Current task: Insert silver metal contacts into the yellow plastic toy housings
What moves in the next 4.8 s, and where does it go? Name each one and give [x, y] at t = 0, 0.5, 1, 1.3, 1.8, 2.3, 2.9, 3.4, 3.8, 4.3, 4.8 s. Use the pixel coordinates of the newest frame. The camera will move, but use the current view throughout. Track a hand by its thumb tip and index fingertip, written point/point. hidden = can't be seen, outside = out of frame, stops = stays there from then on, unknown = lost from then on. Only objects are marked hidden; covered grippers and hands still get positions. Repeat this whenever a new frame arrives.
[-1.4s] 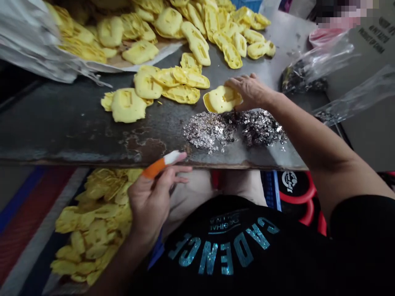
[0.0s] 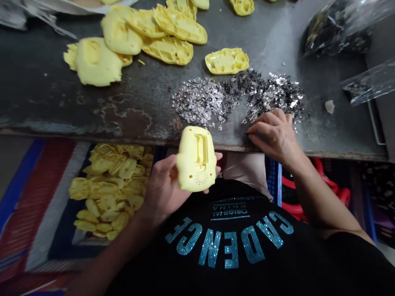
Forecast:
yellow plastic toy housing: [197, 159] [216, 159] [223, 159] [223, 159] [223, 160] [226, 161] [244, 174] [233, 187] [237, 188] [240, 189] [248, 190]
silver metal contact: hidden hidden hidden hidden [291, 128] [286, 131] [264, 154] [251, 159] [255, 161] [259, 165] hidden
left hand: [174, 149]/[210, 146] [203, 151]/[227, 145] [213, 153]/[229, 140] [215, 152]/[230, 140] [215, 151]/[227, 143] [219, 152]/[231, 142] [233, 165]/[260, 154] [222, 170]/[256, 170] [226, 170]/[262, 172] [232, 172]/[265, 173] [243, 195]/[247, 156]
right hand: [248, 131]/[246, 133] [280, 137]/[277, 140] [267, 122]/[263, 125] [278, 135]/[277, 138] [298, 131]/[292, 128] [287, 131]/[285, 132] [267, 163]/[265, 159] [256, 167]/[254, 164] [259, 170]/[251, 166] [267, 170]/[259, 167] [256, 179]/[255, 164]

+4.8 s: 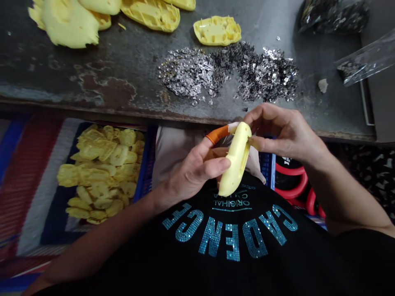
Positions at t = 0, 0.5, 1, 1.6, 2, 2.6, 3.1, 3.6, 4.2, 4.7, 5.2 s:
yellow plastic toy housing: [236, 159] [248, 162] [245, 167] [205, 128] [224, 136] [222, 157] [227, 157] [226, 156] [225, 161] [235, 156] [226, 143]
silver metal contact: hidden hidden hidden [207, 149] [221, 152] [219, 173] [221, 171] [224, 169] [225, 178] hidden hidden
silver metal contact: hidden hidden hidden [271, 112] [256, 125] [234, 143] [233, 143] [236, 145] [237, 149] hidden hidden
left hand: [229, 159]/[237, 129] [245, 184]/[247, 154] [217, 175]/[230, 151] [188, 122]/[214, 119] [209, 122]/[238, 131] [210, 143]/[240, 148] [214, 136]/[247, 140] [216, 140]/[250, 138] [212, 147]/[250, 141] [232, 168]/[234, 134] [223, 164]/[226, 151]
right hand: [243, 145]/[244, 133] [252, 155]/[254, 136] [244, 156]/[246, 140] [274, 115]/[269, 113] [258, 130]/[258, 126] [241, 149]/[235, 150] [241, 154]/[232, 150] [244, 163]/[234, 153] [248, 157]/[238, 151] [237, 154]/[235, 124] [230, 144]/[231, 107]

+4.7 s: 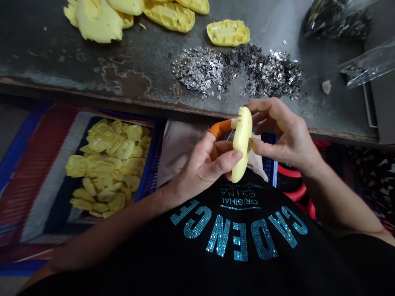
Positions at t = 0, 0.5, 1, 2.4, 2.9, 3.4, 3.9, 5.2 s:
yellow plastic toy housing: [241, 144] [233, 132] [152, 105] [215, 136] [221, 138] [222, 140] [221, 138] [234, 145]
left hand: [239, 151]/[241, 124] [230, 150]/[232, 141] [125, 108]/[160, 105] [194, 121]/[221, 121] [206, 123]/[228, 126] [211, 127]/[231, 130] [206, 123]/[230, 127] [224, 131]/[241, 129]
right hand: [243, 143]/[242, 114] [236, 133]/[240, 97] [223, 104]/[220, 107] [227, 118]/[221, 120] [228, 124]/[226, 120] [220, 125]/[221, 120] [225, 120]/[225, 123] [249, 146]/[236, 136]

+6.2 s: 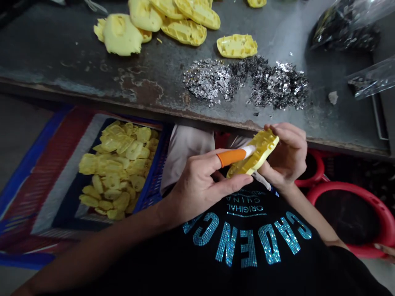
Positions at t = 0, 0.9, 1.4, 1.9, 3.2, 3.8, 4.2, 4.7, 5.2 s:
yellow plastic toy housing: [237, 46] [233, 53] [223, 112] [223, 189] [224, 146] [218, 143] [221, 140] [241, 148] [232, 151]
silver metal contact: hidden hidden hidden hidden hidden hidden [286, 124] [274, 125] [251, 127]
right hand: [234, 170]/[230, 138] [233, 66]/[221, 47] [245, 125]/[224, 65] [277, 119]/[271, 118] [280, 113]/[280, 111] [279, 113]/[279, 115] [293, 123]/[289, 123] [276, 133]/[276, 130] [254, 136]/[250, 134]

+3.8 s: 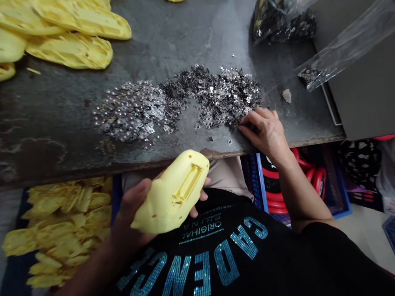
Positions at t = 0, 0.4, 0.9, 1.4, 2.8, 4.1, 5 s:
yellow plastic toy housing: [172, 192] [176, 191] [187, 211] [129, 275] [183, 257] hidden [156, 266]
silver metal contact: hidden [249, 137] [227, 164] [197, 179] hidden hidden [186, 236]
silver metal contact: hidden hidden hidden hidden hidden [231, 139] [199, 205]
left hand: [142, 176]/[190, 166] [150, 173]/[199, 169] [179, 184]/[218, 159] [149, 204]/[202, 181] [198, 239]/[201, 183] unknown
right hand: [240, 126]/[240, 127] [256, 135]/[252, 135] [232, 170]/[230, 171] [205, 190]/[198, 190] [212, 196]/[207, 181] [235, 142]/[229, 140] [203, 212]/[198, 209]

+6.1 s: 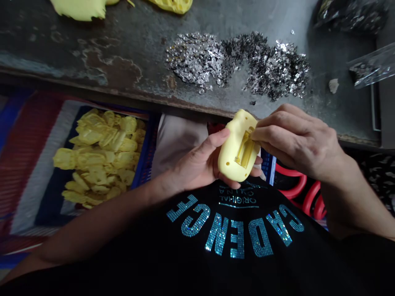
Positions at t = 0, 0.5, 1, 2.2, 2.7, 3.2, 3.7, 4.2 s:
yellow plastic toy housing: [239, 146] [237, 145] [236, 147] [227, 131] [125, 93] [170, 106] [210, 133] [223, 139]
silver metal contact: [233, 160] [234, 157] [233, 161] hidden [140, 123] [173, 131] [208, 151] [222, 158]
silver metal contact: hidden hidden hidden hidden hidden [230, 119] [221, 114] [229, 125]
left hand: [235, 131]/[255, 139] [232, 130]/[252, 136] [229, 132]/[252, 138] [220, 148]/[227, 133] [86, 92]/[143, 87] [140, 101]/[183, 103] [192, 121]/[217, 118] [208, 130]/[227, 120]
right hand: [257, 143]/[249, 144] [261, 133]/[253, 135] [254, 148]/[241, 138] [230, 131]/[234, 94] [214, 92]/[214, 97] [234, 116]/[232, 117] [219, 114]/[229, 121] [229, 124]/[234, 130]

